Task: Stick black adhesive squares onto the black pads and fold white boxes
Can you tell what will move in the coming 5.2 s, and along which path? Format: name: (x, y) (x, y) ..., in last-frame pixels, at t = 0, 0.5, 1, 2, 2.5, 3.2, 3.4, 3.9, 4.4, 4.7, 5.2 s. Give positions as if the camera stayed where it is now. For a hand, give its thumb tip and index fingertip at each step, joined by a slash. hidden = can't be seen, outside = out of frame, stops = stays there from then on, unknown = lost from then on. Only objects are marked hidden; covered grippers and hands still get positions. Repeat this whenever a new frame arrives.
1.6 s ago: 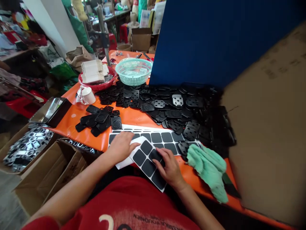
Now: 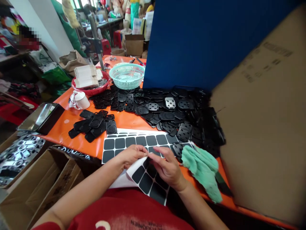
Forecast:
white sheet of black adhesive squares: (143, 176) (140, 174) (140, 179) (142, 180) (138, 163) (131, 163) stops
black adhesive square: hidden (149, 167) (146, 165) (147, 168) (156, 159) (159, 156) (166, 156) (161, 161) (156, 161) stops
black plastic pad: hidden hidden hidden hidden (111, 127) (116, 119) (132, 136) (148, 161) (151, 170) stops
left hand: (150, 156)/(147, 154) (147, 152)/(144, 152) (150, 157)/(146, 153) (150, 158)/(148, 153) (140, 142)/(138, 141) (119, 125)/(117, 119) (133, 133)/(133, 133) (157, 168)/(153, 163) (158, 177)/(155, 166) (158, 178)/(155, 167) (158, 180)/(156, 168)
right hand: (155, 160)/(149, 156) (155, 165)/(150, 161) (150, 166)/(145, 163) (155, 165)/(146, 162) (165, 164)/(160, 164) (166, 162)/(167, 160) (174, 160)/(176, 159) (168, 163)/(170, 163) (163, 164)/(165, 165) stops

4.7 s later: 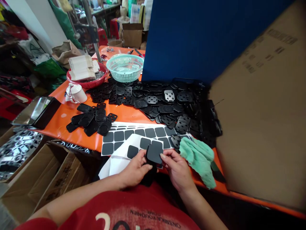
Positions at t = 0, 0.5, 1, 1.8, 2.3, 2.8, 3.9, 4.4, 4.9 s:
white sheet of black adhesive squares: (131, 151) (131, 151) (131, 151) (131, 151) (131, 151) (133, 154) (143, 171) (142, 171) (140, 146)
black adhesive square: (155, 152) (154, 153) (153, 154) (152, 154) (127, 149) hidden hidden hidden hidden
black plastic pad: (150, 161) (150, 161) (151, 162) (151, 162) (124, 158) hidden hidden hidden hidden
black adhesive square: hidden hidden hidden hidden hidden hidden (142, 159) (145, 156) (173, 140)
left hand: (157, 167)/(154, 157) (156, 168)/(154, 158) (157, 168)/(154, 158) (153, 168)/(153, 158) (131, 149)/(128, 149) (87, 152)/(79, 148) (139, 153)/(138, 158) (144, 153)/(142, 157) (139, 141)/(141, 139)
right hand: (161, 154)/(163, 156) (160, 155)/(162, 157) (159, 154)/(161, 156) (156, 154)/(161, 158) (154, 149)/(150, 149) (146, 150)/(143, 148) (148, 155)/(142, 152) (147, 155)/(143, 152) (175, 143)/(178, 140)

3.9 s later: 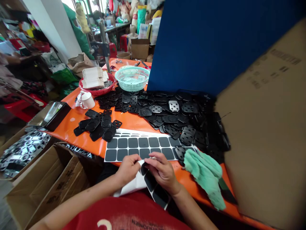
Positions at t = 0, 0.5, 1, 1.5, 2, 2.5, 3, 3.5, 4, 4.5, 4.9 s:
white sheet of black adhesive squares: (145, 181) (145, 181) (145, 155) (144, 149) stops
black adhesive square: (144, 169) (148, 166) (177, 152) (157, 153) (157, 155) (163, 156) (170, 155) (158, 167) (155, 164) stops
black plastic pad: hidden hidden hidden hidden (109, 121) (110, 123) (131, 141) (148, 167) (150, 170) stops
left hand: (141, 162)/(141, 167) (146, 162)/(144, 166) (142, 149)/(145, 147) (118, 129)/(119, 122) (120, 131)/(116, 123) (124, 133)/(119, 126) (134, 132)/(131, 131) (153, 181)/(152, 163) (156, 181)/(153, 164) stops
right hand: (150, 165)/(145, 161) (150, 165)/(146, 161) (178, 154)/(182, 152) (163, 154)/(163, 152) (163, 155)/(164, 153) (168, 156)/(169, 154) (175, 154)/(175, 153) (164, 164)/(165, 165) (161, 163)/(162, 164) (160, 163)/(162, 164) (158, 162)/(160, 164)

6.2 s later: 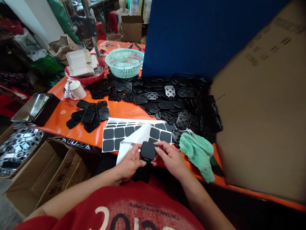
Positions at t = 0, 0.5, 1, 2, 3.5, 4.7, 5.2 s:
white sheet of black adhesive squares: (141, 135) (143, 139) (143, 139) (147, 167) (129, 145) stops
black adhesive square: (148, 151) (101, 141) hidden hidden hidden hidden hidden
black plastic pad: (146, 157) (99, 149) hidden hidden hidden hidden hidden
black adhesive square: hidden hidden hidden (150, 152) (175, 139) (154, 148) (153, 148)
black plastic pad: hidden hidden hidden hidden (103, 114) (146, 149) (148, 156)
left hand: (151, 164)/(148, 150) (110, 135)/(106, 141) (70, 146)/(63, 146) (149, 141)/(143, 149) (128, 117)/(122, 115) (151, 160)/(150, 147) (151, 163)/(151, 151)
right hand: (155, 147)/(154, 149) (156, 143)/(155, 137) (150, 139)/(152, 123) (153, 150)/(149, 143) (183, 145)/(185, 142) (161, 147)/(162, 149) (158, 147)/(160, 148)

